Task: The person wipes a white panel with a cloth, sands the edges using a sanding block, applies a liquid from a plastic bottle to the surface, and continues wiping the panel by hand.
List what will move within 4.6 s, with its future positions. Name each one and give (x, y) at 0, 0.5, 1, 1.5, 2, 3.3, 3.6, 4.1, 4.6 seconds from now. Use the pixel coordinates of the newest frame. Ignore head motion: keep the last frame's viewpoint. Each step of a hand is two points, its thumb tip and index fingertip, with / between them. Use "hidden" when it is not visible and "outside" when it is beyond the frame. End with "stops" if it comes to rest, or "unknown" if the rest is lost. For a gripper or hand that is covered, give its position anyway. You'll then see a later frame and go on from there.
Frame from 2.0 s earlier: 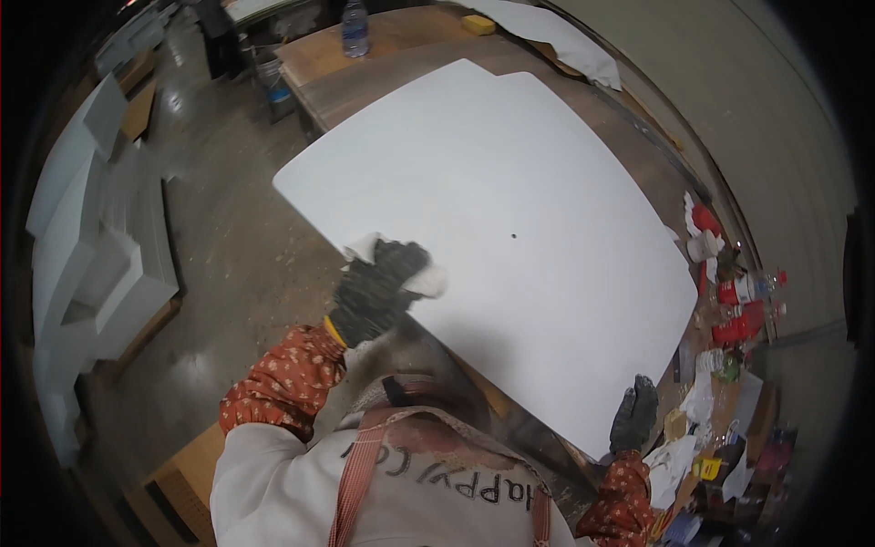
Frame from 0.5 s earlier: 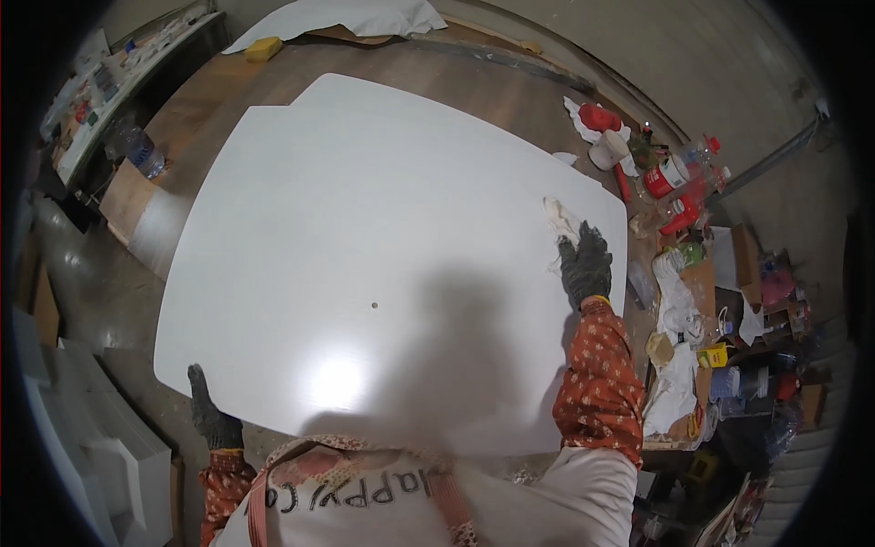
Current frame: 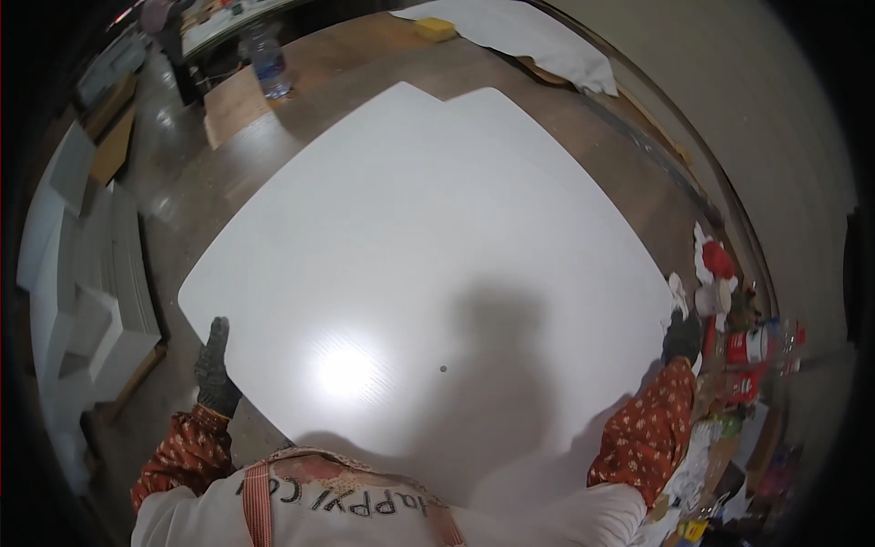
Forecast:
large white panel: (431, 294) (386, 300) (355, 271) (476, 306) (537, 362) (529, 305) (538, 292) (522, 279) (526, 271)
off-white wiping cloth: (678, 298) (488, 138) (278, 240) (292, 303) (410, 314) (343, 263) (358, 280) stops
thin metal scraper blade: hidden hidden hidden hidden hidden (547, 294) (485, 207) (488, 200) (478, 200)
left hand: (241, 353)/(220, 322) (255, 344)/(254, 331) (254, 347)/(277, 355) (267, 338)/(259, 324) (367, 320)/(366, 266) (335, 273)/(337, 248) (358, 288)/(354, 264) (367, 302)/(367, 276) (367, 294)/(368, 267)
right hand: (673, 308)/(688, 305) (499, 162)/(510, 136) (301, 236)/(292, 197) (313, 332)/(324, 271) (627, 492)/(638, 485) (556, 316)/(564, 293) (493, 220)/(495, 204) (488, 210)/(495, 201) (479, 209)/(487, 207)

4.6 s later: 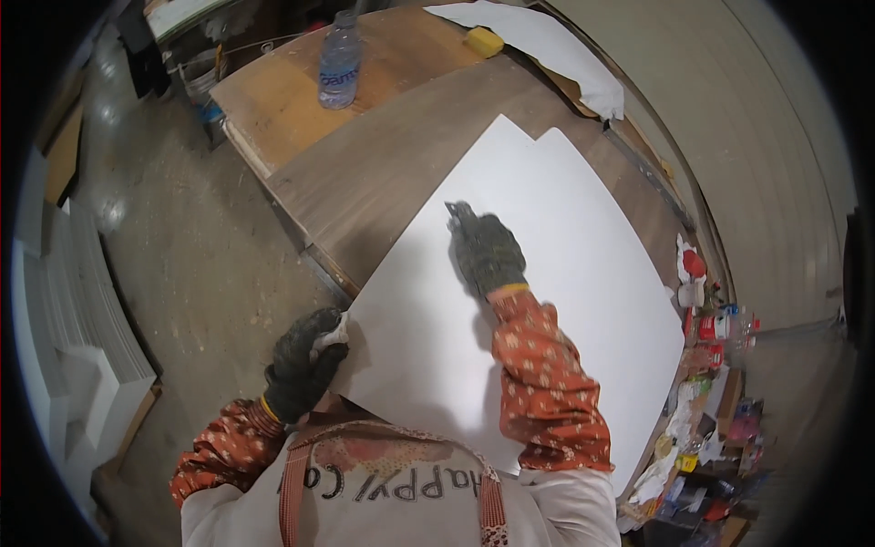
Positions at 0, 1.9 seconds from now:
large white panel: (520, 301) (557, 375)
thin metal scraper blade: (453, 211) (636, 476)
left hand: (338, 343)/(336, 314) (524, 468)/(524, 452)
right hand: (455, 222)/(461, 217) (602, 467)/(618, 455)

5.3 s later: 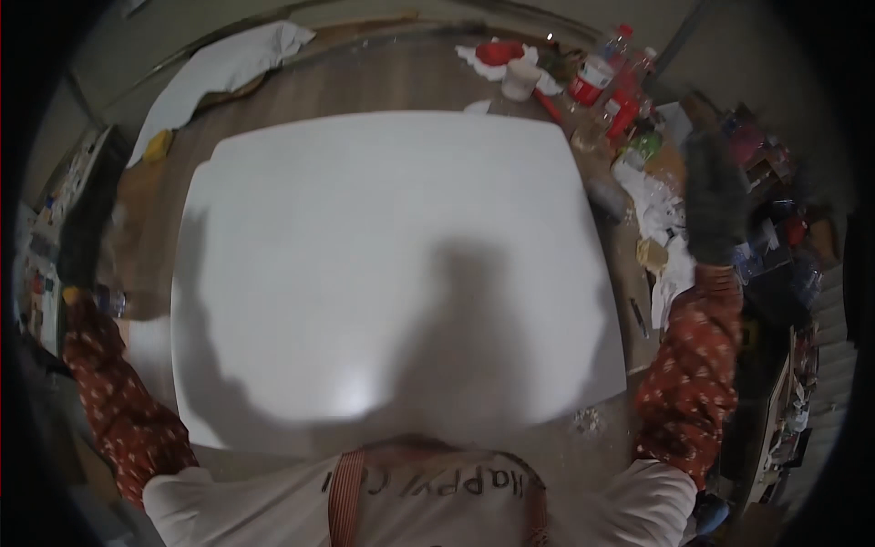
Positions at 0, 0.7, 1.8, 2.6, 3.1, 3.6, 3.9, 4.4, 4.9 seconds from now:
large white panel: (390, 273) (422, 280) (426, 276) (410, 251) (370, 253) (324, 279) (286, 277) (226, 299) (207, 317)
off-white wiping cloth: hidden (590, 333) (420, 239) (414, 239) (422, 252) (167, 383) (188, 422) (205, 430) (188, 425)
gray sanding block: (606, 198) (606, 198) (551, 247) (478, 155) (411, 146) (327, 158) (457, 138) (264, 171) (271, 229)
left hand: (103, 219)/(105, 203) (557, 335)/(557, 321) (444, 266)/(443, 239) (454, 271)/(450, 243) (475, 279)/(472, 247) (194, 396)/(182, 373) (190, 435)/(173, 416) (210, 431)/(198, 419) (191, 426)/(184, 415)
right hand: (696, 158)/(699, 130) (655, 305)/(660, 291) (584, 246)/(598, 219) (478, 151)/(496, 131) (396, 142)/(410, 135) (284, 165)/(292, 147) (387, 138)/(388, 128) (204, 197)/(212, 171) (202, 263)/(197, 232)

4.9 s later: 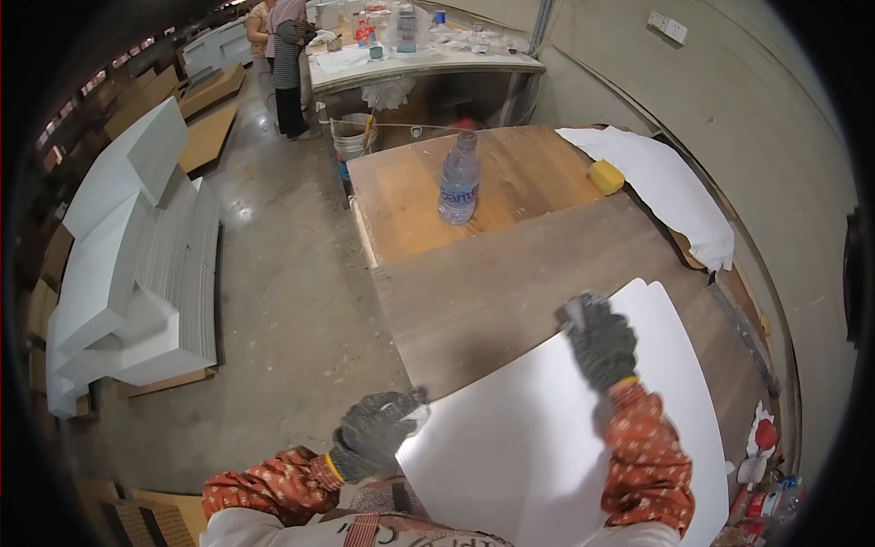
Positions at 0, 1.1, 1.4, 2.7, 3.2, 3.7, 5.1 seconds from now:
large white panel: (567, 431) (586, 442) (568, 450) (558, 435) stops
off-white wiping cloth: (414, 417) hidden hidden hidden (332, 425) (346, 423) hidden
gray sanding block: (578, 315) (479, 362) (615, 295) (382, 391) (408, 402) (437, 399) (362, 286)
left hand: (418, 425)/(421, 406) (413, 471)/(420, 452) (410, 478)/(426, 463) (426, 485)/(424, 488) (329, 419)/(345, 412) (346, 419)/(364, 412) (350, 311)/(360, 321)
right hand: (568, 327)/(590, 298) (468, 380)/(479, 358) (609, 303)/(612, 292) (379, 415)/(384, 372) (391, 423)/(419, 384) (415, 414)/(455, 382) (347, 286)/(381, 270)

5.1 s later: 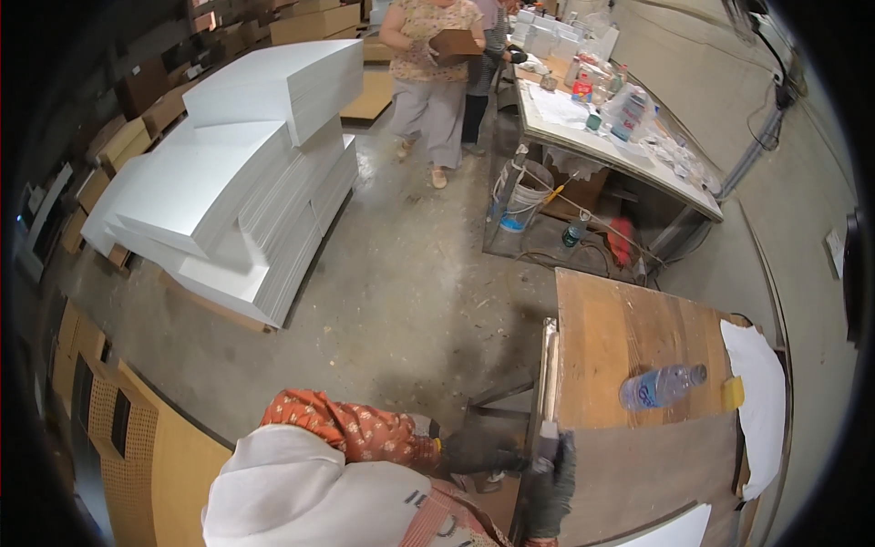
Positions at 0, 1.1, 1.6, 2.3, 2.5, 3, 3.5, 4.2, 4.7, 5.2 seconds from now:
off-white wiping cloth: hidden (564, 505) (571, 530) (571, 537) (558, 529) (550, 522) (554, 527) (552, 531) stops
gray sanding block: (547, 449) (594, 537) outside outside outside outside outside outside stops
clear water bottle with blue label: (660, 387) (660, 387) (691, 412) (699, 464) (690, 465) stops
left hand: (521, 463)/(518, 465) (620, 421)/(629, 347) (673, 440)/(684, 399) (664, 487)/(678, 435) (625, 487)/(647, 443) (541, 498)/(556, 502) (558, 517)/(573, 513) (505, 531)/(538, 524) stops
right hand: (542, 455)/(563, 432) outside/(621, 508) outside/(619, 538) outside outside/(606, 543) outside/(605, 542) outside/(613, 542) stops

